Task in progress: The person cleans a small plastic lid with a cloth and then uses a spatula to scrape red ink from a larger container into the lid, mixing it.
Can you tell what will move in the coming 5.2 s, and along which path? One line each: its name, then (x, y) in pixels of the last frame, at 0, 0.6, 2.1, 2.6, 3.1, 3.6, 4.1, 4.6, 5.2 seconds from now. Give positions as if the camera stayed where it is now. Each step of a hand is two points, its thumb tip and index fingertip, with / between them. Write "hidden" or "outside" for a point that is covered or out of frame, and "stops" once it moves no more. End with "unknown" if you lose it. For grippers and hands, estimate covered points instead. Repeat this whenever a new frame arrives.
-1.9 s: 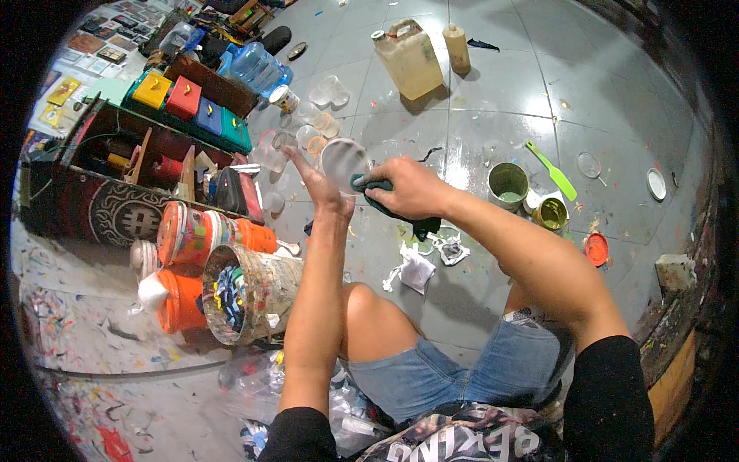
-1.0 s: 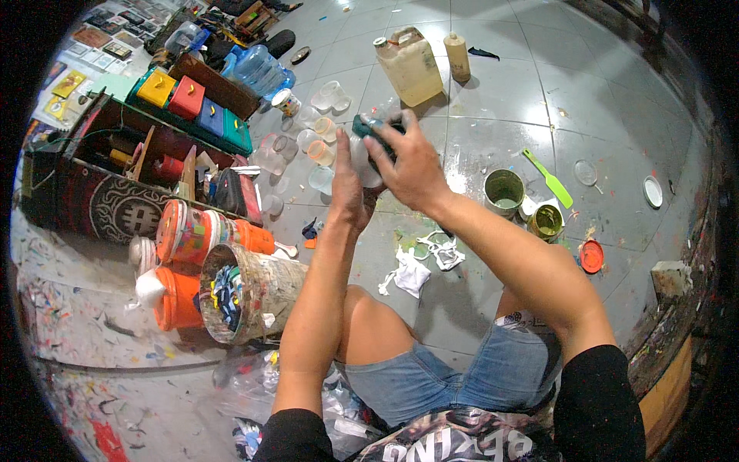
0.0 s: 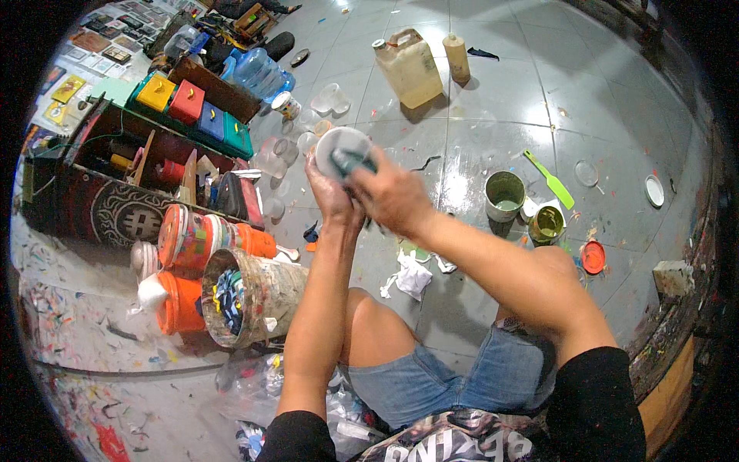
clear round plastic lid: (342, 154) (349, 162) (333, 161) (349, 145) (357, 145) (362, 153) (353, 162) (390, 159) (391, 166)
dark green cloth: (353, 166) (379, 155) (361, 142) (383, 194) (386, 189) (382, 125) (354, 144) (428, 176) (422, 171)
left hand: (311, 152)/(338, 134) (312, 144)/(344, 146) (294, 157)/(330, 131) (311, 147)/(341, 121) (362, 143)/(361, 125) (392, 169)/(358, 129) (387, 171)/(366, 139) (413, 183)/(379, 130) (405, 187)/(376, 131)
right hand: (352, 185)/(351, 168) (371, 162)/(379, 145) (364, 165)/(362, 148) (379, 132)/(360, 155) (365, 158)/(368, 146) (374, 136)/(383, 127) (368, 168)/(377, 160) (393, 125)/(397, 123) (394, 127)/(403, 130)

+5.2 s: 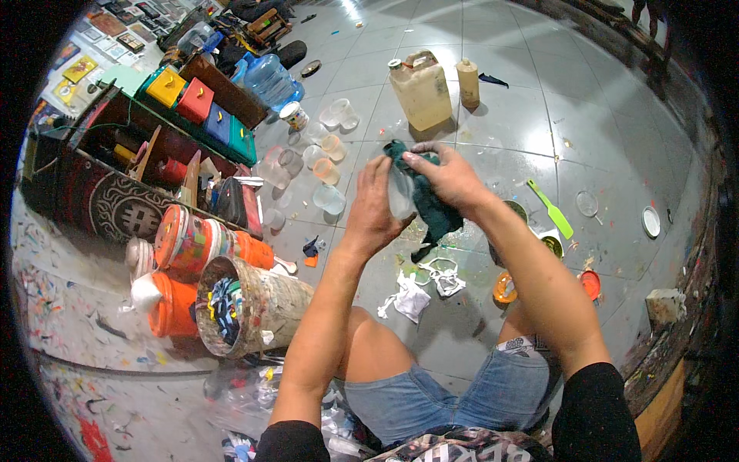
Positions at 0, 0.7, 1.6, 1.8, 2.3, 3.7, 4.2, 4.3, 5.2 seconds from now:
clear round plastic lid: (400, 192) (385, 189) (385, 191) (398, 192) (398, 192) (408, 190) (415, 189) stops
dark green cloth: (430, 199) (416, 203) (412, 199) (424, 208) (423, 207) (423, 206) (435, 200) stops
left hand: (411, 213)/(387, 156) (413, 224)/(385, 157) (419, 211)/(387, 162) (412, 212)/(393, 162) (425, 208)/(397, 164) (423, 200)/(396, 151) (418, 207)/(401, 159) (429, 209)/(403, 153) (421, 206)/(400, 160)
right hand: (407, 154)/(413, 156) (401, 200)/(403, 191) (394, 181)/(401, 184) (399, 166)/(407, 181) (399, 174)/(406, 182) (399, 166)/(406, 176) (413, 164)/(416, 179) stops

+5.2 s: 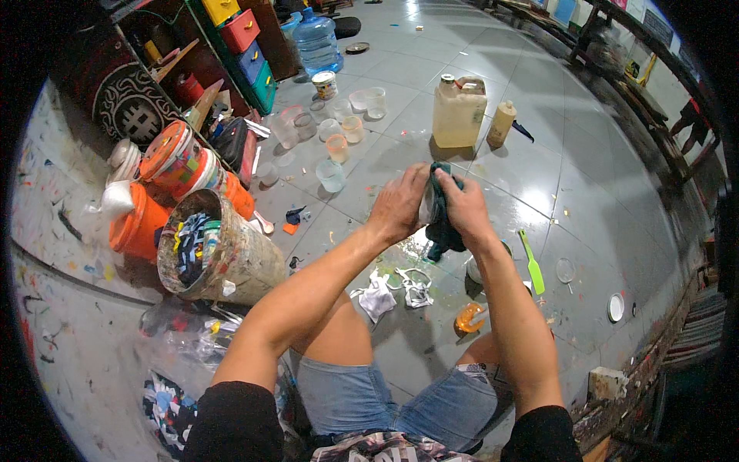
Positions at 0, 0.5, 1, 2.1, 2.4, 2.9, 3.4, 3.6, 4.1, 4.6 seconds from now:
clear round plastic lid: (426, 199) (429, 201) (393, 174) (328, 225) (312, 196) (303, 156) stops
dark green cloth: (442, 214) (445, 219) (474, 203) (447, 223) (454, 228) (483, 211) (669, 324) (624, 425) (584, 422) (527, 424)
left hand: (427, 214)/(428, 165) (432, 220)/(430, 171) (344, 144)/(420, 168) (299, 202)/(329, 216) (292, 173)/(309, 188) (265, 168)/(269, 180) (334, 162)/(328, 162) (416, 194)/(412, 182) (516, 346)/(537, 329) (511, 373)/(529, 340)
right hand: (438, 173)/(436, 184) (440, 172)/(435, 184) (489, 160)/(478, 164) (440, 189)/(443, 185) (461, 187)/(454, 194) (507, 166)/(490, 174) unknown

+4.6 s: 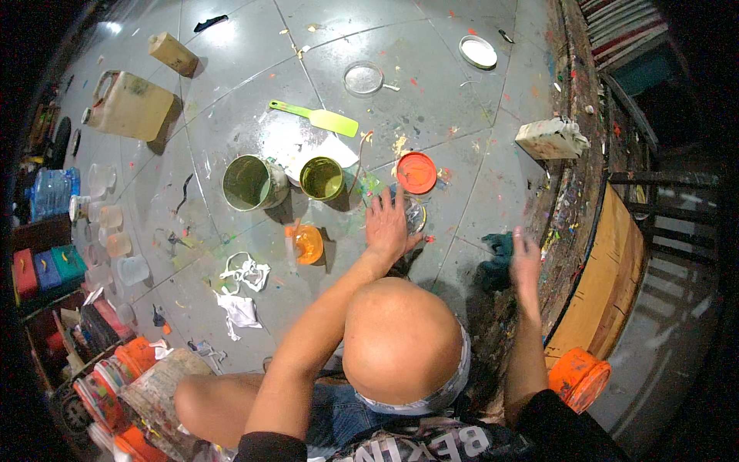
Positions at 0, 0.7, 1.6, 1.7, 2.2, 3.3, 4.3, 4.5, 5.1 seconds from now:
red ink-coated lid: (416, 172) (414, 169) (417, 183) (414, 183) (393, 193) (108, 272) (114, 268) (118, 262) (115, 275)
left hand: (419, 235)/(398, 187) (385, 233)/(370, 215) (411, 217)/(375, 179) (413, 218)/(372, 175) (406, 223)/(360, 154) (71, 286)/(97, 242) (78, 277)/(102, 242) (82, 271)/(108, 235) (76, 282)/(100, 250)
right hand: (514, 230)/(512, 235) (419, 193)/(427, 175) (448, 174)/(436, 177) (446, 174)/(433, 177) (431, 176)/(413, 177) (109, 296)/(102, 273) (126, 280)/(117, 274) (130, 276)/(123, 269) (122, 278)/(118, 270)

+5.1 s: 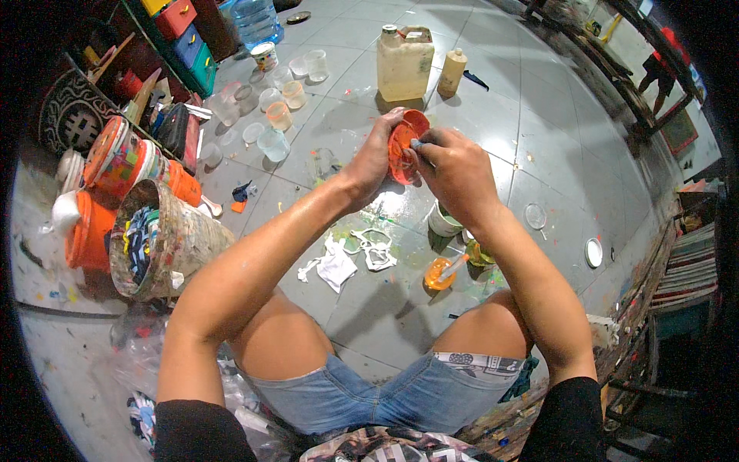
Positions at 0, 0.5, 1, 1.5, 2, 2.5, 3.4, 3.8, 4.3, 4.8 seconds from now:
red ink-coated lid: (405, 147) (411, 146) (418, 143) (398, 145) (406, 142) (392, 145) (355, 117) (357, 122) (375, 135) (369, 133)
flake of dried red ink: hidden hidden hidden hidden hidden (408, 154) (365, 218) (364, 238) (362, 263) (362, 263)
left hand: (398, 105)/(428, 128) (409, 111)/(433, 135) (406, 108)/(428, 132) (391, 107)/(420, 131) (405, 109)/(426, 142) (380, 108)/(412, 137) (325, 89)/(374, 104) (331, 94)/(379, 109) (363, 102)/(392, 123) (349, 100)/(386, 122)
right hand: (416, 157)/(418, 151) (420, 168)/(424, 164) (421, 158)/(423, 150) (404, 156)/(409, 146) (403, 161)/(418, 156) (411, 153)/(418, 147) (356, 213)/(366, 212) (365, 160)/(380, 149) (375, 139)/(384, 133) (389, 133)/(404, 132)

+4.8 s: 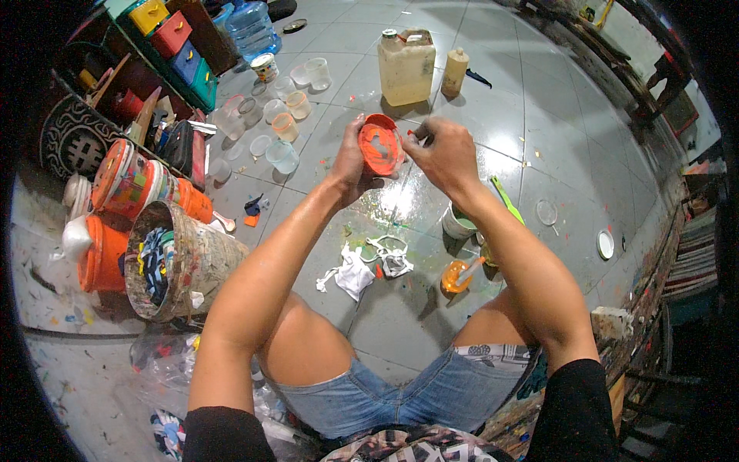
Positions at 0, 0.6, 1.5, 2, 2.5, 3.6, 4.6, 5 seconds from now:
red ink-coated lid: (380, 144) (383, 128) (385, 123) (393, 133) (387, 129) (390, 134) (365, 140) (377, 180)
left hand: (358, 113)/(395, 132) (371, 116)/(391, 109) (351, 109)/(390, 112) (370, 115)/(399, 114) (363, 114)/(396, 118) (368, 116)/(398, 119) (343, 114)/(381, 124) (385, 148)/(401, 170)
right hand: (400, 144)/(414, 141) (394, 120)/(380, 145) (383, 126)/(374, 143) (388, 136)/(380, 144) (379, 145)/(379, 148) (382, 142)/(378, 149) (378, 193)/(384, 191) (384, 173)/(382, 151)

